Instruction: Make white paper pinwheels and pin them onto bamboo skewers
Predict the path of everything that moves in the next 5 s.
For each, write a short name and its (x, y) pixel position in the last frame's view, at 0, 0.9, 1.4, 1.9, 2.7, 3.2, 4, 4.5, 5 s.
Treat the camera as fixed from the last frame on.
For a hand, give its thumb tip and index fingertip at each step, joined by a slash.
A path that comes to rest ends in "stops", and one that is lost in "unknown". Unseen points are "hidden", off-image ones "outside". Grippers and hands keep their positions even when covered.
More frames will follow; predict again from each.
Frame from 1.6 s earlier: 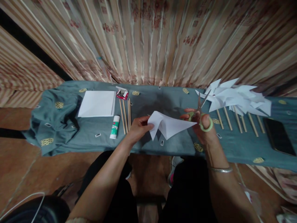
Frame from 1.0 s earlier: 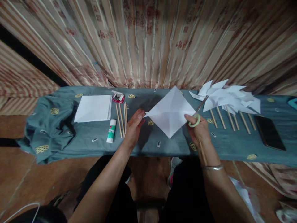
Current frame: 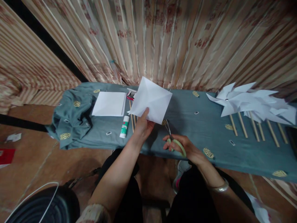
white creased paper square: (151, 101) (156, 103) (156, 103) (155, 103) (159, 105) (161, 109) (161, 107) (163, 109) (163, 109)
green-handled scissors: (172, 139) (169, 137) (168, 136) (168, 136) (169, 135) stops
left hand: (148, 108)/(148, 103) (152, 110)/(153, 106) (152, 110)/(151, 105) (152, 110)/(152, 106) (155, 112)/(155, 108) (157, 114)/(157, 112) (158, 115)/(158, 111) (159, 116)/(160, 114) (160, 116)/(160, 114)
right hand: (168, 143)/(164, 141) (163, 141)/(160, 140) (162, 141)/(160, 140) (161, 142)/(161, 139) (161, 141)/(162, 136) (161, 140)/(161, 136) (161, 139)/(161, 133) (161, 136)/(161, 131) (161, 136)/(161, 132)

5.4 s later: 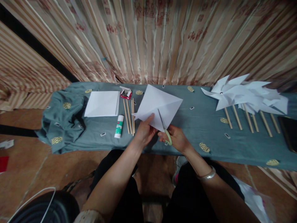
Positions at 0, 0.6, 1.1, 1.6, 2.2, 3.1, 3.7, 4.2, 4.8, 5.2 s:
white creased paper square: (158, 107) (157, 107) (153, 109) (159, 116) (170, 118) (145, 104) (146, 103) (145, 104) (148, 105) (148, 104)
green-handled scissors: (166, 131) (165, 131) (165, 135) (202, 119) (194, 115) (173, 134) (166, 137) (167, 139) (166, 136) (165, 136)
left hand: (154, 115)/(155, 114) (154, 115)/(155, 114) (148, 112)/(148, 107) (155, 120)/(155, 117) (152, 113)/(162, 119) (142, 109)/(138, 102) (145, 110)/(140, 102) (144, 110)/(139, 101) (147, 111)/(141, 103) (149, 112)/(143, 104)
right hand: (156, 134)/(158, 131) (156, 135)/(157, 132) (159, 143)/(157, 135) (187, 126)/(192, 114) (181, 118)/(184, 116) (166, 136)/(164, 136) (159, 142)/(160, 145) (160, 144)/(162, 145) (159, 142)/(160, 143) (158, 141)/(160, 143)

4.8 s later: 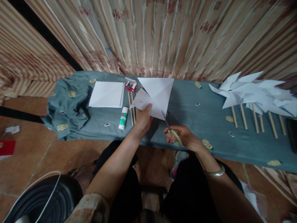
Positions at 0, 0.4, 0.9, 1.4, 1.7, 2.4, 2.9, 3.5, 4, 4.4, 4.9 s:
white creased paper square: (154, 98) (153, 97) (153, 97) (154, 98) (155, 98) (157, 100) (159, 101) (160, 102) (161, 102) stops
left hand: (153, 104)/(146, 96) (154, 105)/(149, 96) (157, 108)/(149, 96) (158, 108)/(151, 97) (160, 107)/(154, 100) (162, 111)/(154, 102) (162, 113)/(156, 101) (163, 114)/(158, 105) (164, 114)/(159, 106) (165, 116)/(159, 106) (165, 116)/(160, 108)

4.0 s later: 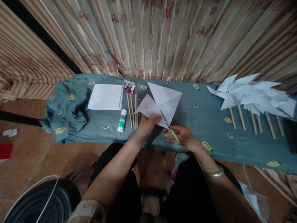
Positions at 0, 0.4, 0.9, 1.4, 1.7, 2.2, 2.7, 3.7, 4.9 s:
white creased paper square: (159, 105) (160, 105) (160, 106) (160, 106) (160, 105) (159, 104) (157, 104) (170, 122) (152, 106)
green-handled scissors: (169, 129) (170, 129) (170, 129) (170, 128) (169, 129) (169, 128) (169, 129) (195, 117) (182, 120)
left hand: (163, 116)/(157, 108) (163, 118)/(157, 108) (163, 118)/(158, 111) (163, 117)/(158, 109) (163, 117)/(157, 107) (163, 116)/(156, 106) (160, 115)/(153, 104) (165, 121)/(164, 119) (146, 107)/(148, 102)
right hand: (162, 137)/(164, 135) (162, 137)/(164, 134) (162, 136)/(165, 134) (162, 135)/(165, 134) (161, 135)/(164, 134) (161, 135)/(164, 135) (162, 136)/(163, 135) (184, 122)/(186, 116) (178, 120)/(172, 122)

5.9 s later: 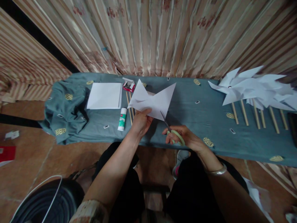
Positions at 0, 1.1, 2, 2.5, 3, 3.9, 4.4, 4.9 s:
left hand: (152, 109)/(146, 96) (153, 109)/(148, 96) (155, 113)/(150, 101) (156, 113)/(149, 104) (154, 113)/(148, 105) (156, 114)/(151, 104) (157, 116)/(152, 104) (158, 117)/(153, 110)

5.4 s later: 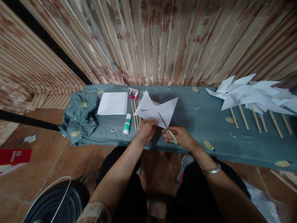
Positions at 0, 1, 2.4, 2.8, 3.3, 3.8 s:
white creased paper square: (156, 110) (157, 111) (157, 114) (156, 109) (171, 115) (172, 119)
green-handled scissors: (168, 131) (168, 131) (168, 130) (184, 135) (203, 122) (202, 123)
left hand: (160, 122)/(156, 116) (160, 123)/(157, 116) (161, 125)/(158, 117) (159, 121)/(157, 114) (168, 127)/(166, 118) (162, 129)/(154, 111)
right hand: (161, 137)/(162, 136) (161, 137)/(163, 136) (160, 136)/(164, 138) (180, 141)/(178, 143) (199, 125)/(205, 119) (204, 125)/(206, 121)

